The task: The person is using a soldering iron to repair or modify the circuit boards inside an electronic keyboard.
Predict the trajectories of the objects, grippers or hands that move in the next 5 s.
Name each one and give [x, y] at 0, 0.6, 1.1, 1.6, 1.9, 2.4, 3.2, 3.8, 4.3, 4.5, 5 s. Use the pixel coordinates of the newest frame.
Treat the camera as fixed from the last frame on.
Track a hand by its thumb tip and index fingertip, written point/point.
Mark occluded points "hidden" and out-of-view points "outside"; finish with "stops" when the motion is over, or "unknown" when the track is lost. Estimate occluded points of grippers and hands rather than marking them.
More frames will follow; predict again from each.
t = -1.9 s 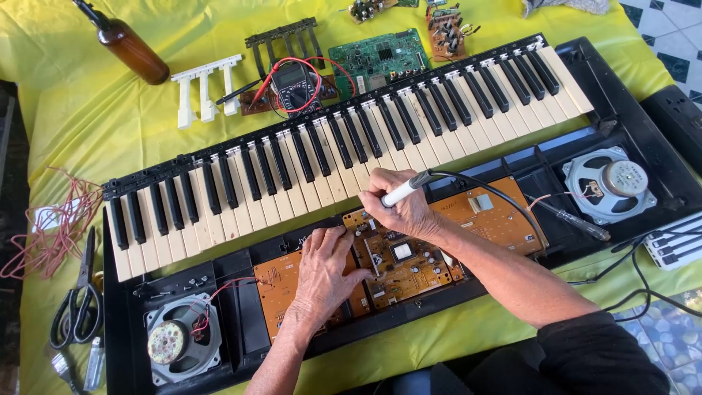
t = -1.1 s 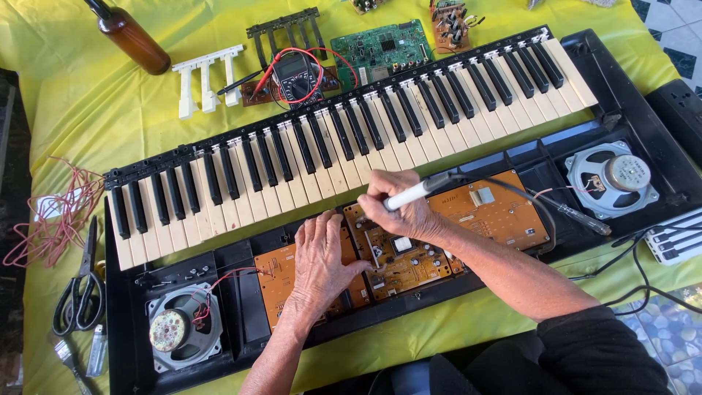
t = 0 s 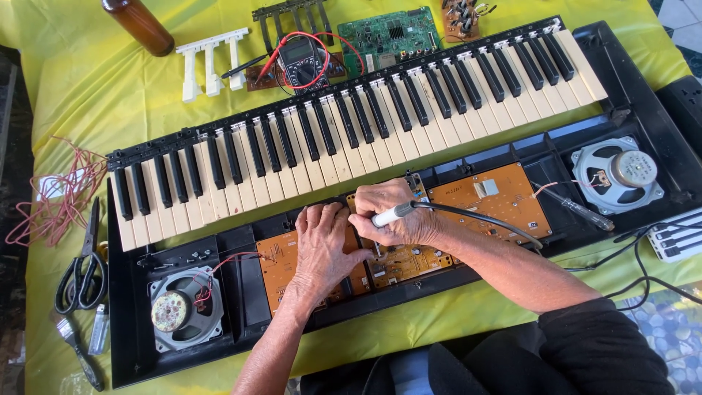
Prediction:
white-handled soldering iron: [388, 216] [392, 207] [419, 181] [408, 201] [418, 188] [402, 200] [403, 195] [403, 179] [393, 195] [387, 186] [387, 190]
right hand: [349, 214]/[375, 222] [353, 207]/[376, 214] [372, 181]/[395, 193] [367, 193]/[390, 203] [372, 188]/[396, 198] [366, 194]/[389, 203] [361, 194]/[390, 200] [360, 204]/[381, 193] [363, 220]/[366, 212] [364, 212]/[369, 206] [366, 203]/[380, 199]

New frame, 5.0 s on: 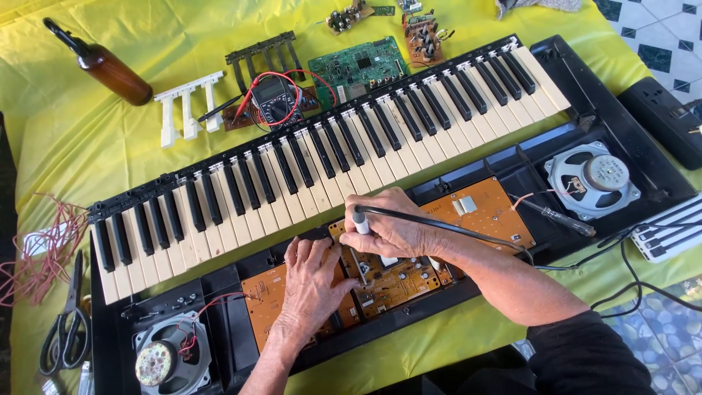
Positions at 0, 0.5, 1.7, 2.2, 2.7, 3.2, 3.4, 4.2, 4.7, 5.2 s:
white-handled soldering iron: [361, 222] [379, 209] [374, 207] [364, 218] [371, 207] [379, 199] [372, 209] [390, 242] [390, 233] [402, 225]
left hand: [358, 286]/[337, 244] [364, 273]/[348, 234] [351, 274]/[342, 225] [343, 260]/[344, 229] [347, 269]/[342, 235] [347, 268]/[340, 221] stops
right hand: [340, 237]/[354, 231] [355, 214]/[372, 216] [352, 215]/[369, 214] [343, 220]/[361, 218] [360, 231]/[364, 216] [357, 222]/[368, 216] [354, 230]/[363, 222] [366, 246]/[375, 239] [362, 238]/[369, 237] [367, 232]/[374, 234]

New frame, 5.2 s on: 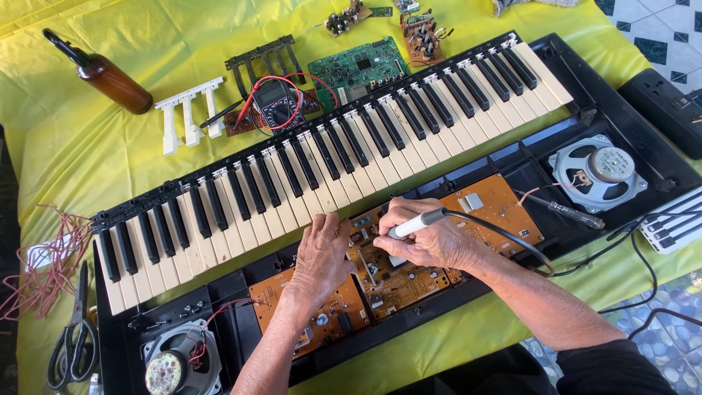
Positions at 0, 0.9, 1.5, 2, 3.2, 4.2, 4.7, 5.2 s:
white-handled soldering iron: [411, 226] [407, 236] [405, 238] [403, 240] [402, 235] [431, 204] stops
right hand: [376, 234]/[383, 236] [374, 247]/[377, 248] [372, 251]/[378, 251] [371, 252]/[377, 254] [372, 245]/[382, 249] [399, 211]/[414, 218] [393, 214]/[408, 219] [394, 214]/[411, 221]

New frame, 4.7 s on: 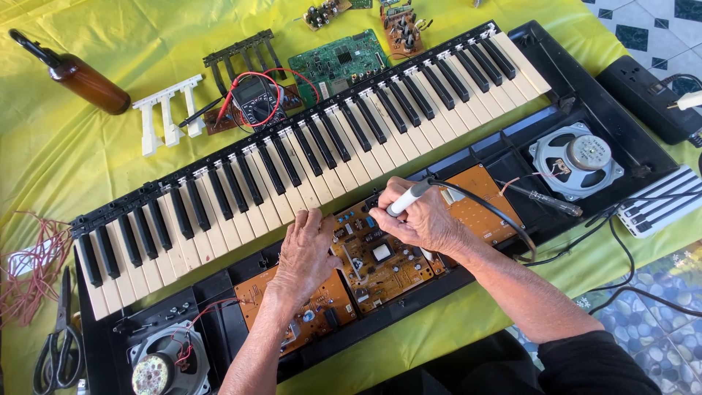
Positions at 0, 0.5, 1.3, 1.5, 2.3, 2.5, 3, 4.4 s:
white-handled soldering iron: [405, 200] [408, 202] [411, 195] [418, 195] [425, 194] [432, 194] stops
right hand: [373, 208]/[388, 213] [373, 208]/[390, 214] [379, 201]/[395, 207] [383, 200]/[399, 207] [391, 197]/[405, 204] [398, 195]/[412, 202] stops

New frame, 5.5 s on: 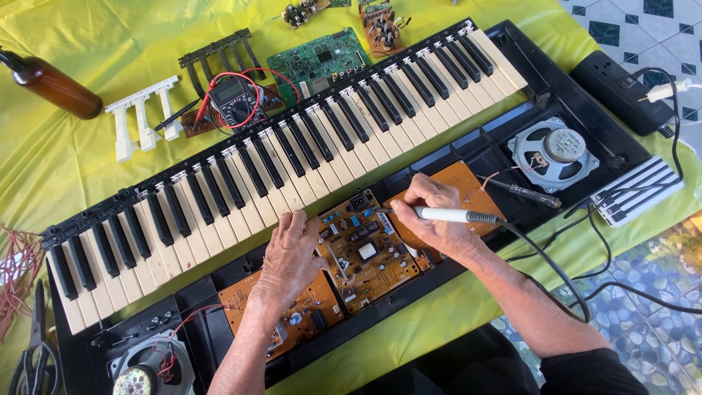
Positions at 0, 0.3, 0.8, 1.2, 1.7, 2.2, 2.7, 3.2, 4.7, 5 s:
white-handled soldering iron: [445, 215] [451, 230] [448, 228] [448, 234] [448, 221] [448, 233] [447, 236] [448, 233] [438, 215] [441, 215]
right hand: [395, 200]/[411, 212] [402, 207]/[418, 222] [399, 205]/[416, 220] [399, 209]/[416, 223] [398, 200]/[418, 215] [398, 206]/[417, 222] [396, 210]/[415, 225] [396, 210]/[413, 218] [394, 214]/[397, 208] [397, 217]/[400, 212]

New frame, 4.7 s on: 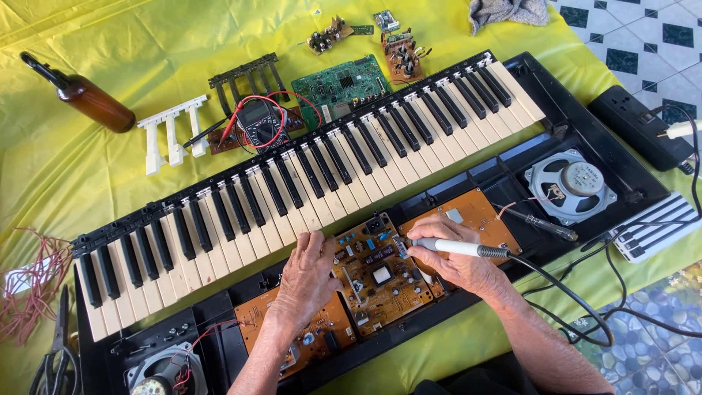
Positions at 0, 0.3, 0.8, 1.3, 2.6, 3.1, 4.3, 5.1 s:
white-handled soldering iron: [453, 247] [455, 247] [460, 247] [471, 246] [461, 261] [453, 266] [394, 283] [400, 292]
left hand: [340, 287]/[331, 243] [340, 288]/[331, 243] [341, 287]/[332, 243] [341, 287]/[332, 243] [341, 288]/[332, 242] [339, 287]/[330, 242] [408, 370]/[412, 360] [404, 368]/[409, 359]
right hand: [410, 243]/[412, 237] [412, 246]/[415, 241] [417, 247]/[420, 249] [422, 244]/[424, 246] [415, 257]/[421, 262] [410, 262]/[417, 267] [362, 294]/[368, 285] [355, 287]/[377, 290]

